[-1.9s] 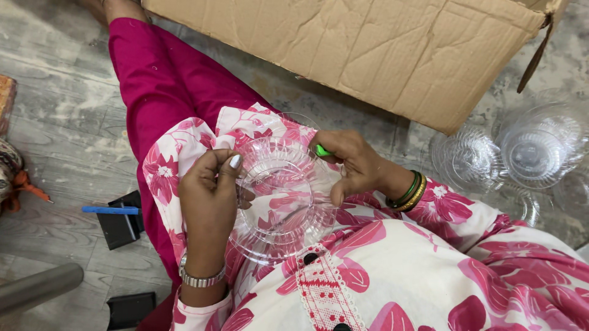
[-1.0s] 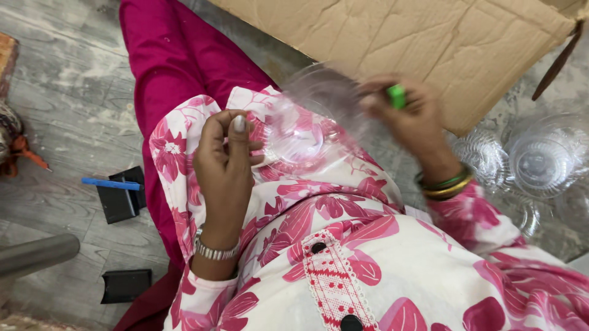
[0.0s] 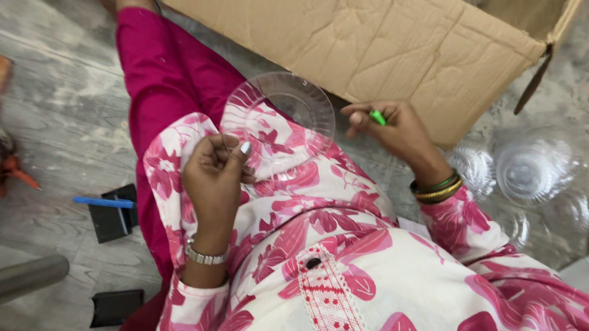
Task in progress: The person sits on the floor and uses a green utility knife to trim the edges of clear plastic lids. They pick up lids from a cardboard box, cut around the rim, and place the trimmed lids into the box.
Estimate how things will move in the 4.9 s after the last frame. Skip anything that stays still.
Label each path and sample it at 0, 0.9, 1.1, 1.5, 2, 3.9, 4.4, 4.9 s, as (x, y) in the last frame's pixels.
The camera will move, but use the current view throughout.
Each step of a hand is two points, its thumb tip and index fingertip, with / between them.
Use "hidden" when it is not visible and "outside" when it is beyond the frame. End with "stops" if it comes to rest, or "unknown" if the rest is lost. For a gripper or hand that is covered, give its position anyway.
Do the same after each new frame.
green utility knife: (379, 119) (485, 133) (520, 166) (426, 100) (443, 26) hidden hidden hidden
large cardboard box: (387, 46) (387, 46) (387, 46) (387, 46) outside outside outside outside
clear fluted plastic lid: (279, 127) (531, 157) (540, 165) (527, 165) stops
left hand: (244, 147)/(240, 143) (244, 167)/(241, 155) (238, 166)/(234, 155) (229, 170)/(224, 161) (229, 148)/(223, 143) (304, 27)/(247, 4) (302, 28)/(246, 3) outside
right hand: (355, 120)/(350, 119) (453, 129)/(452, 121) (476, 156)/(475, 147) (412, 101)/(410, 89) (412, 11)/outside unknown

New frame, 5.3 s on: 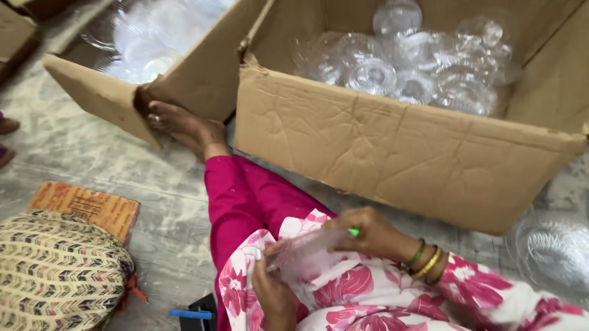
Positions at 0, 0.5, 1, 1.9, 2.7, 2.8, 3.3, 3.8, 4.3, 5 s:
green utility knife: (354, 232) (343, 229) (341, 243) (355, 225) (354, 244) (353, 246) (352, 263) (343, 263) (341, 266) (348, 262)
stack of small clear plastic lids: (306, 255) (303, 248) (308, 274) (302, 273) (294, 294) stops
clear fluted plastic lid: hidden hidden hidden hidden (306, 281) (313, 293) outside outside outside (313, 323)
left hand: (271, 253)/(276, 240) (263, 246)/(272, 235) (282, 268)/(267, 250) (281, 243)/(294, 231) (259, 278)/(274, 255) (266, 284)/(284, 263) (277, 298)/(306, 283) (275, 297)/(300, 284) (264, 300)/(287, 285) (265, 295)/(288, 280)
right hand: (333, 251)/(323, 228) (326, 236)/(323, 212) (333, 258)/(334, 247) (329, 232)/(323, 224) (345, 223)/(327, 219) (346, 222)/(329, 225) (384, 299)/(331, 256) (386, 329)/(337, 265) (368, 324)/(343, 268) (364, 301)/(346, 263)

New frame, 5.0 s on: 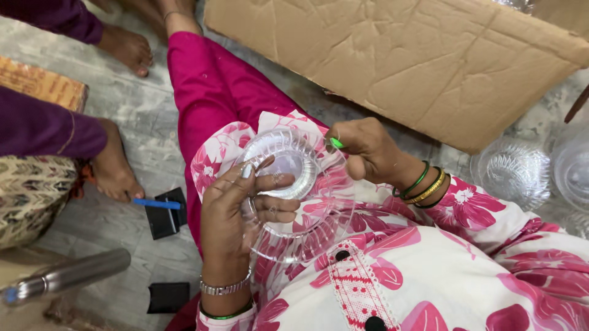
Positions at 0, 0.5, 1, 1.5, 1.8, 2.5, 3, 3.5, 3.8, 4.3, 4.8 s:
green utility knife: (337, 143) (357, 124) (338, 132) (327, 141) (334, 127) (327, 135) (323, 144) (327, 137) (323, 143) (322, 138) (351, 122)
clear fluted plastic lid: (293, 200) (265, 165) (278, 167) (269, 160) (270, 158) (280, 166) (271, 161) (276, 160) (271, 157) (272, 156) (263, 148)
left hand: (246, 170)/(269, 162) (223, 160)/(236, 143) (228, 162)/(241, 144) (220, 166)/(233, 149) (218, 166)/(234, 147) (225, 169)/(242, 154) (217, 169)/(229, 150) (220, 169)/(231, 150) (216, 170)/(225, 149) (220, 171)/(227, 149) (237, 160)/(241, 137)
right hand: (351, 176)/(332, 150) (346, 134)/(345, 140) (346, 193)/(324, 135) (323, 187)/(324, 145) (329, 186)/(324, 132) (330, 183)/(324, 140) (315, 177)/(319, 143) (323, 174)/(321, 138) (315, 172)/(318, 141) (315, 179)/(317, 138) (326, 133)/(325, 113)

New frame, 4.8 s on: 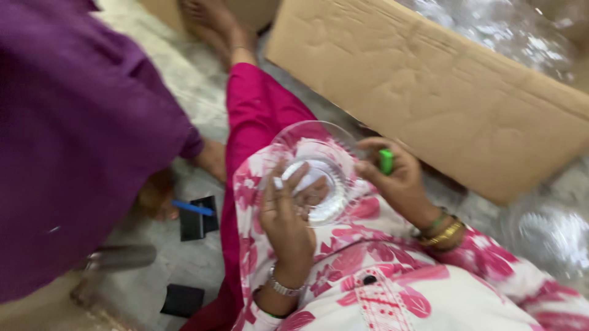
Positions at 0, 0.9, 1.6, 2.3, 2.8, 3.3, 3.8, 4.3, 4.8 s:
green utility knife: (386, 162) outside (384, 154) (390, 160) (394, 157) (579, 195) (439, 148) (379, 141) (359, 174)
clear fluted plastic lid: (315, 173) (559, 243) (544, 240) (544, 240) (544, 240) hidden hidden hidden hidden
clear fluted plastic lid: hidden hidden (307, 162) (304, 158) (311, 156) (546, 216) hidden hidden hidden
clear fluted plastic lid: hidden hidden hidden hidden hidden hidden (303, 169) (315, 201) (318, 233)
left hand: (278, 180)/(283, 160) (290, 195)/(271, 192) (261, 172)/(258, 165) (257, 173)/(258, 164) (269, 175)/(268, 166) (287, 195)/(273, 197) (262, 176)/(263, 174) (263, 177)/(269, 182) (276, 185)/(281, 189)
right hand: (360, 168)/(362, 150) (547, 222)/(541, 210) (362, 155)/(353, 143) (364, 152)/(350, 151) (372, 149)/(359, 144) (521, 186)/(526, 177) (421, 149)/(416, 142) (378, 147)/(370, 154) (371, 226)/(350, 179)

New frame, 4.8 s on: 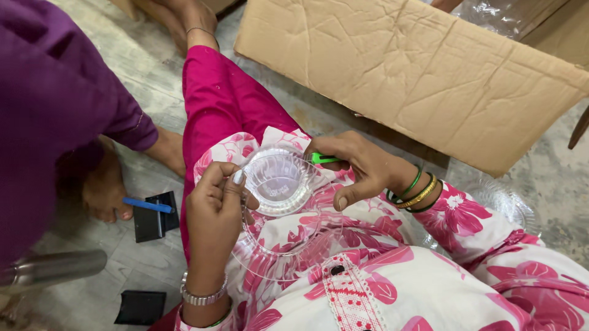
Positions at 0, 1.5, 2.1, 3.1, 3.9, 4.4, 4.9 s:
green utility knife: (325, 158) (324, 165) (354, 150) (442, 158) (367, 144) (389, 133) (480, 167)
clear fluted plastic lid: (285, 221) (280, 218) (280, 165) (429, 191) hidden hidden hidden
clear fluted plastic lid: hidden hidden hidden (262, 173) (285, 137) (304, 123) (454, 195)
left hand: (240, 173)/(245, 177) (238, 172)/(241, 174) (226, 155)/(231, 158) (228, 175)/(224, 169) (234, 163)/(246, 150) (239, 163)/(248, 158) (247, 184)/(235, 181)
right hand: (337, 210)/(317, 165) (332, 204)/(325, 173) (331, 164)/(329, 153) (442, 164)/(433, 152) (338, 140)/(330, 136) (367, 131)/(356, 122) (467, 175)/(461, 167)

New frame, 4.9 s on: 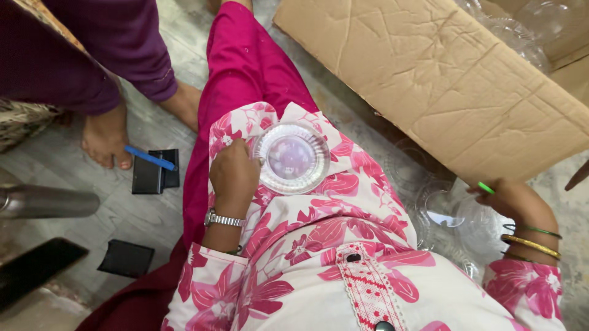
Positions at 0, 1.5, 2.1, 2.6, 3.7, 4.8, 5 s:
green utility knife: (488, 188) (488, 126) (445, 149) (392, 135) (339, 149) (342, 162) (345, 163)
clear fluted plastic lid: hidden hidden (286, 135) (308, 142) (314, 213) (315, 222) (315, 224)
left hand: (257, 158)/(246, 153) (268, 159)/(250, 154) (246, 136)/(243, 129) (257, 136)/(256, 125) (293, 159)/(299, 164) (297, 164)/(303, 170) (300, 165)/(306, 172)
right hand: (473, 194)/(468, 185) (467, 121)/(467, 120) (429, 154)/(429, 147) (366, 136)/(355, 130) (370, 201)/(326, 155) (379, 224)/(350, 167) (385, 225)/(357, 168)

